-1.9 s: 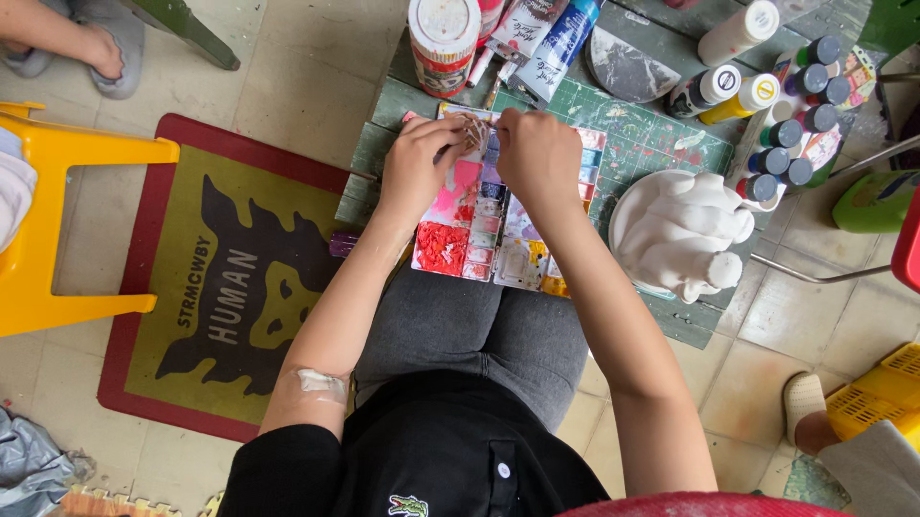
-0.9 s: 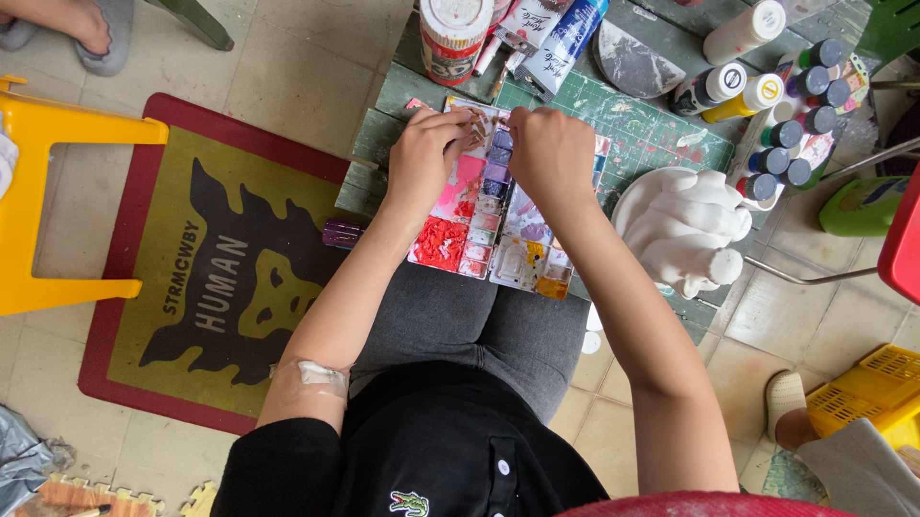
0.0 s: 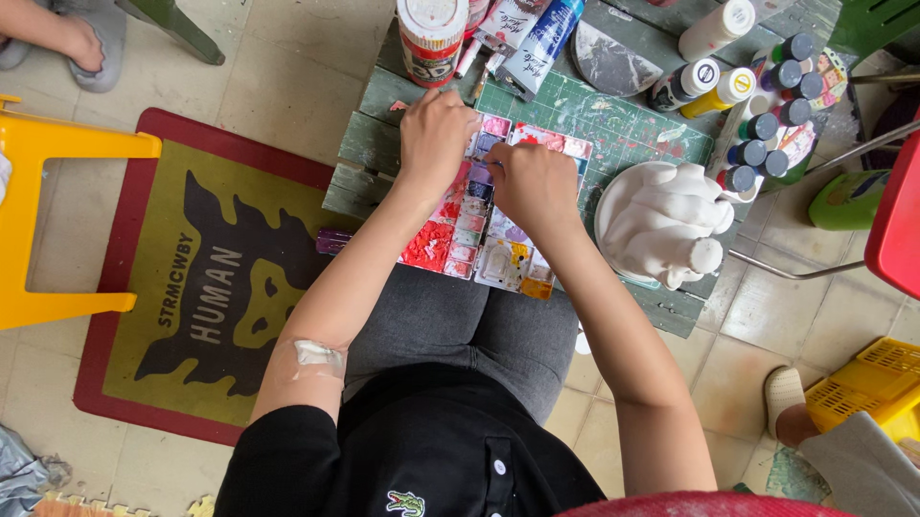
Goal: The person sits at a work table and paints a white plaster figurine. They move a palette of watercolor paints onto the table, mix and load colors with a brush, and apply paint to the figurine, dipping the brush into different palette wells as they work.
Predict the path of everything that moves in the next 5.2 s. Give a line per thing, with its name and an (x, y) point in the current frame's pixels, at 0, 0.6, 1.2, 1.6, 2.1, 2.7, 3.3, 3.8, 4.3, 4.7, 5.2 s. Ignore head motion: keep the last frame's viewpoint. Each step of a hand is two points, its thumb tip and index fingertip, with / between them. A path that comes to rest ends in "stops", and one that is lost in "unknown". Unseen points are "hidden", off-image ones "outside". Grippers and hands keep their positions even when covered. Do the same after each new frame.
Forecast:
small metal scraping tool: (479, 159) (480, 158) (473, 155) (468, 152) (458, 134) (471, 121) (474, 143) (467, 151) stops
left hand: (486, 119)/(482, 114) (476, 128)/(470, 120) (393, 123)/(397, 99) (426, 142)/(423, 141) (428, 136)/(424, 131) (426, 134)/(423, 125) (450, 125)/(447, 118) (439, 101)/(430, 94) (441, 131)/(443, 113) (438, 114)/(437, 114) (405, 124)/(410, 113)
right hand: (494, 168)/(493, 163) (493, 167)/(494, 162) (497, 156)/(498, 154) (479, 159)/(475, 155) (468, 148)/(465, 143) (478, 132)/(481, 121) (488, 158)/(488, 145) (474, 160)/(476, 150) stops

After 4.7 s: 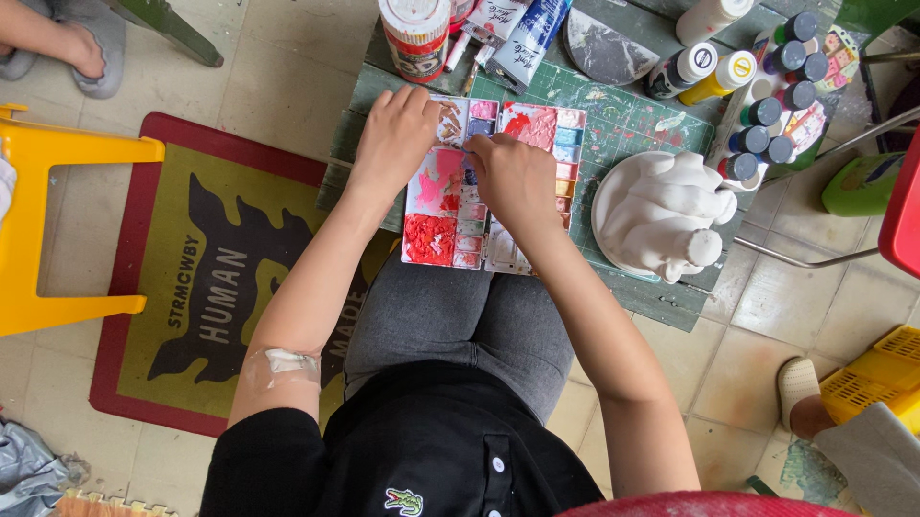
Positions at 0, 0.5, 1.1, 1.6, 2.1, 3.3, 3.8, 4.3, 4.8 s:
left hand: (433, 109)/(432, 109) (400, 119)/(405, 108) (435, 104)/(430, 93) (435, 120)/(426, 105) (424, 97)/(415, 97) (425, 138)/(422, 132) (429, 110)/(420, 106) (407, 100)/(400, 98) (395, 130)/(383, 126)

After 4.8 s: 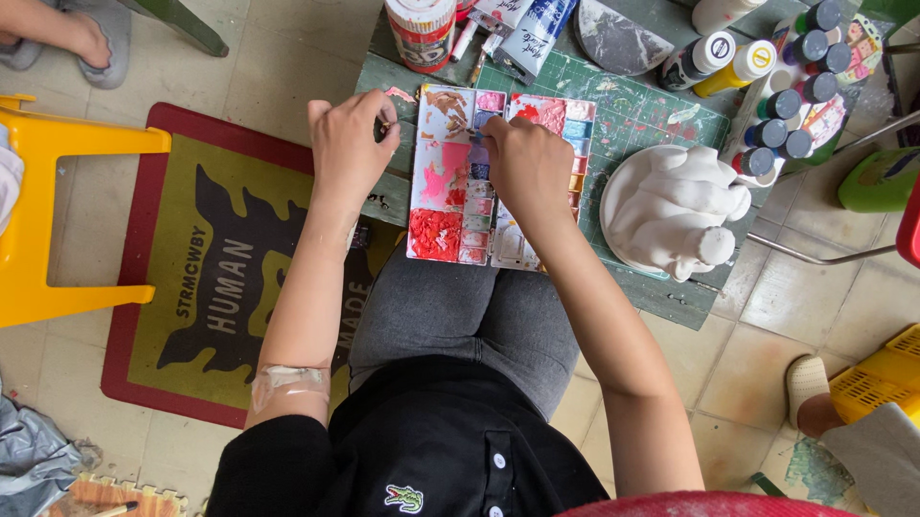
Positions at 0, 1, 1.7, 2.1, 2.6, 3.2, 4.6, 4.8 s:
white paint palette with colored wells: (500, 180) (502, 180) (500, 177) (500, 171) (495, 191) stops
small metal scraping tool: (474, 134) (481, 122) (475, 109) (466, 96) (473, 118) (471, 113) (479, 118) (471, 118)
left hand: (401, 121)/(388, 118) (398, 104)/(400, 95) (433, 111)/(431, 95) (435, 101)/(433, 85) (438, 105)/(437, 87) stops
right hand: (487, 140)/(489, 133) (499, 128)/(498, 126) (489, 116)/(488, 117) (478, 98)/(478, 94) (483, 128)/(484, 121) (479, 117)/(480, 112) (488, 125)/(489, 121) (484, 117)/(486, 114)

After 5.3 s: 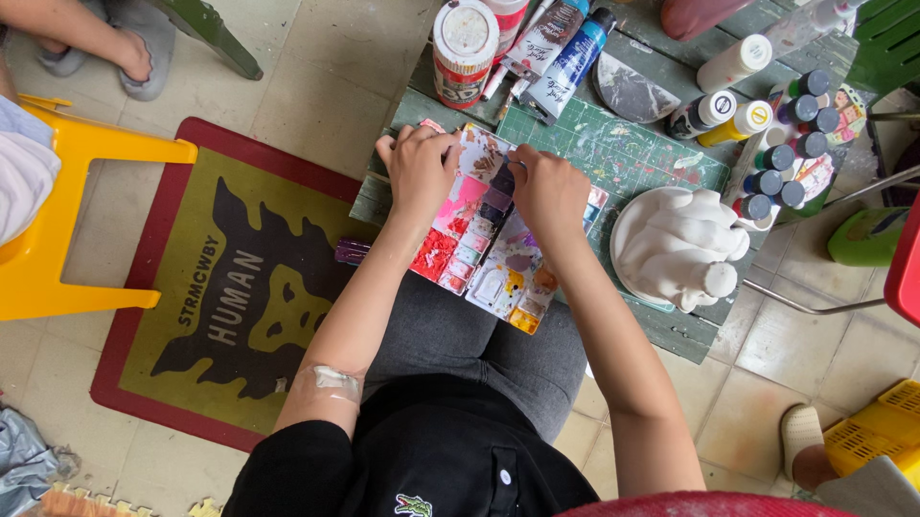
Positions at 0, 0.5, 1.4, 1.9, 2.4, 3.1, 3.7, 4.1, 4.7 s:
white paint palette with colored wells: (507, 227) (523, 209) (529, 205) stops
small metal scraping tool: (507, 158) (504, 146) (506, 145) (476, 161) (502, 147) (482, 157) (483, 150) (477, 140) (483, 134)
right hand: (513, 166)/(515, 160) (510, 148)/(514, 145) (512, 155)/(513, 151) (494, 161)/(495, 158) (511, 149)/(515, 146) (490, 160)/(493, 156) (486, 157)/(491, 153) (483, 141)/(486, 132) (484, 140)/(491, 130)

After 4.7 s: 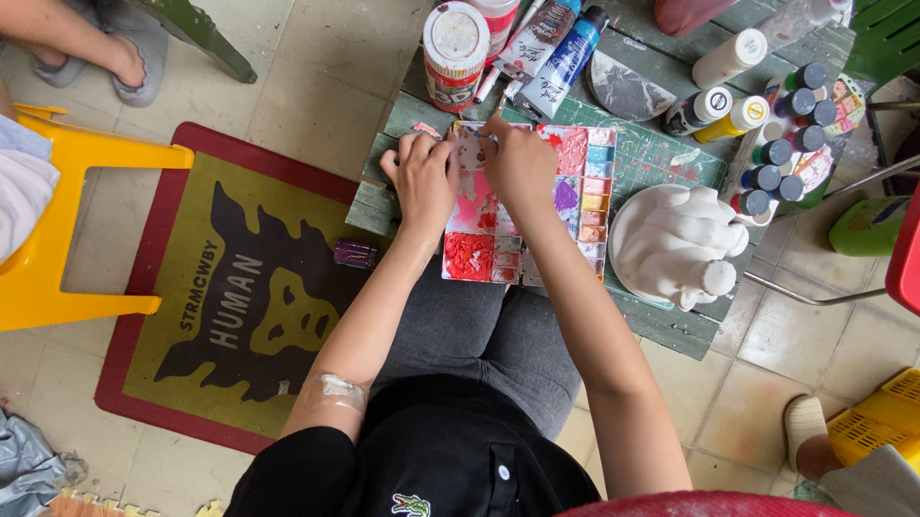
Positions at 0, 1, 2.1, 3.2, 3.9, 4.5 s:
small metal scraping tool: (479, 134) (494, 160) (485, 187) (498, 159) (495, 155) (493, 164)
left hand: (459, 144)/(457, 135) (463, 123)/(457, 123) (468, 163)/(471, 152) stops
right hand: (480, 139)/(487, 129) (500, 165)/(504, 159) (501, 192)/(500, 184) (511, 169)/(510, 167) (514, 165)/(509, 162) (503, 172)/(506, 171)

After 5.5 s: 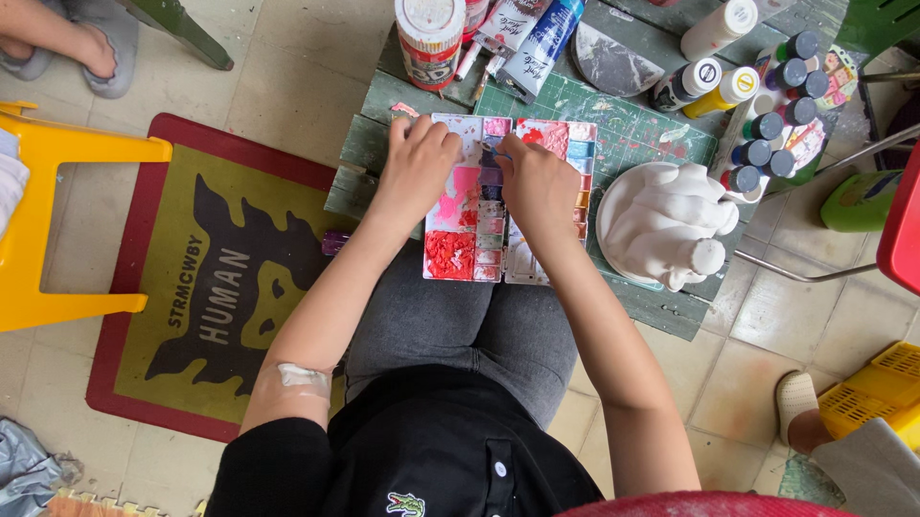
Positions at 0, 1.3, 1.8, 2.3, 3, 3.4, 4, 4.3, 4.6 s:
left hand: (455, 146)/(454, 141) (372, 113)/(390, 98) (462, 143)/(475, 123) (464, 139)/(470, 115) (436, 149)/(446, 139) (455, 161)/(455, 157) (368, 102)/(378, 96) (420, 137)/(404, 132) (441, 170)/(439, 170)

